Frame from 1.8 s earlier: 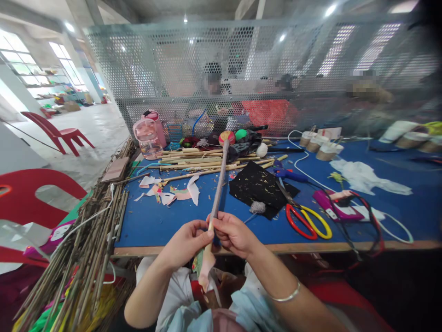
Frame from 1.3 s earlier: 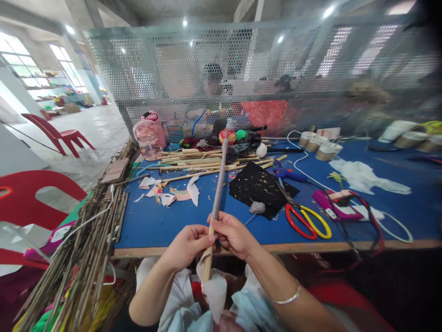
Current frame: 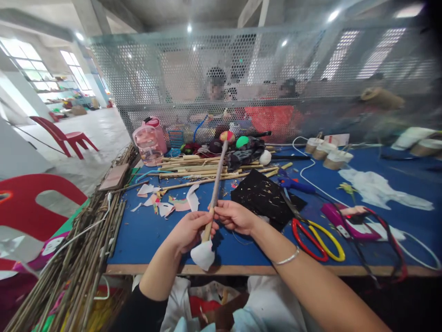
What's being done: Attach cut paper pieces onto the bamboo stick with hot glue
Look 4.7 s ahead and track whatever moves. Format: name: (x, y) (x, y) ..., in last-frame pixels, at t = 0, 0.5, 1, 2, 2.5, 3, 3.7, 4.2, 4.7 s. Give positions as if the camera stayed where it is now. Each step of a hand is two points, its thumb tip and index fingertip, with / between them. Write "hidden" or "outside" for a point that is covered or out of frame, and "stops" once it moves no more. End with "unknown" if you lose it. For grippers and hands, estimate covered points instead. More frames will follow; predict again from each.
left hand: (214, 216)/(216, 220) (225, 212)/(215, 220) (222, 211)/(218, 220) (219, 217)/(215, 223) (221, 217)/(215, 227) (220, 215)/(213, 224) (217, 212)/(220, 221) (216, 214)/(216, 225) (212, 210)/(216, 218)

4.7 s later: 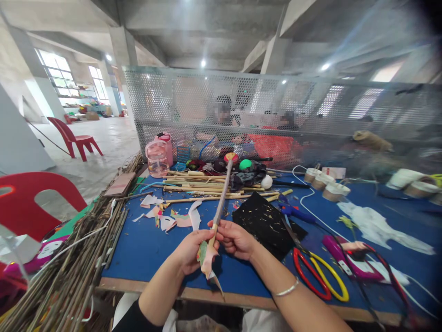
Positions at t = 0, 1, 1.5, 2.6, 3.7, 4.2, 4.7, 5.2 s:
left hand: (216, 229)/(220, 238) (223, 234)/(219, 247) (221, 234)/(215, 243) (224, 240)/(210, 245) (217, 230)/(219, 240) (211, 226)/(207, 234) (210, 226)/(208, 233) (212, 227)/(213, 234)
right hand: (216, 228)/(211, 227) (217, 227)/(214, 229) (217, 227)/(214, 230) (215, 228)/(215, 231) (217, 230)/(217, 232) (314, 288)/(312, 282) unknown

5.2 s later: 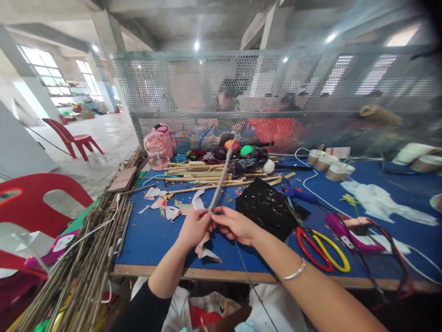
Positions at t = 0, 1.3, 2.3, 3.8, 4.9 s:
bamboo stick wrapped in grey yarn with paper pieces: (215, 196) (226, 200) stops
left hand: (215, 213)/(217, 220) (225, 221)/(214, 207) unknown
right hand: (209, 215)/(212, 214) (222, 215)/(220, 217) stops

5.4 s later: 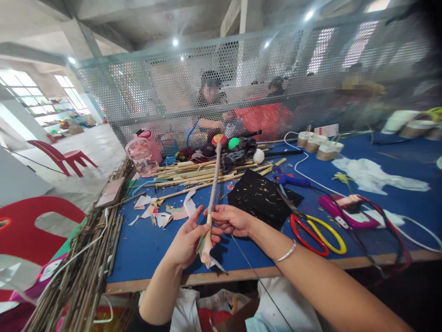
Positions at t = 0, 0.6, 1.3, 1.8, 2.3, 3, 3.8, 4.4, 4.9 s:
left hand: (213, 225)/(204, 208) (215, 222)/(203, 205) (214, 224)/(203, 208) (212, 223)/(200, 206) (210, 220)/(205, 206) (211, 222)/(200, 204) (211, 221)/(216, 235) (207, 222)/(213, 229) (207, 220)/(205, 233)

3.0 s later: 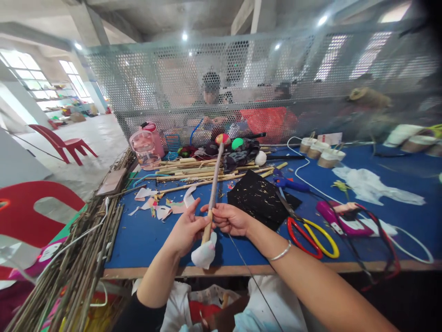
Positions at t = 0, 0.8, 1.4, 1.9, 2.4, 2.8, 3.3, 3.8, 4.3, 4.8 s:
left hand: (211, 216)/(200, 199) (211, 216)/(214, 229) (207, 216)/(212, 224) (207, 214)/(203, 227) (213, 220)/(209, 230) (210, 218)/(210, 229) (206, 210)/(210, 223) (204, 231)/(204, 226) (213, 223)/(210, 234) (214, 220)/(208, 229)

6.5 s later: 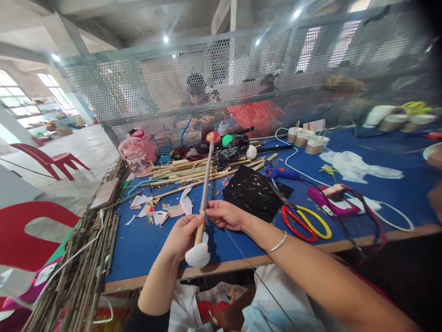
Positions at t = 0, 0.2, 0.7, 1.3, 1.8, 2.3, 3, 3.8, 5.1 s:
left hand: (205, 216)/(205, 225) (205, 215)/(208, 224) (208, 217)/(212, 227) (207, 216)/(209, 227) (208, 219)/(206, 229) (206, 217)/(205, 227) (208, 216)/(206, 228) (213, 258)/(213, 263) (208, 220)/(214, 226)

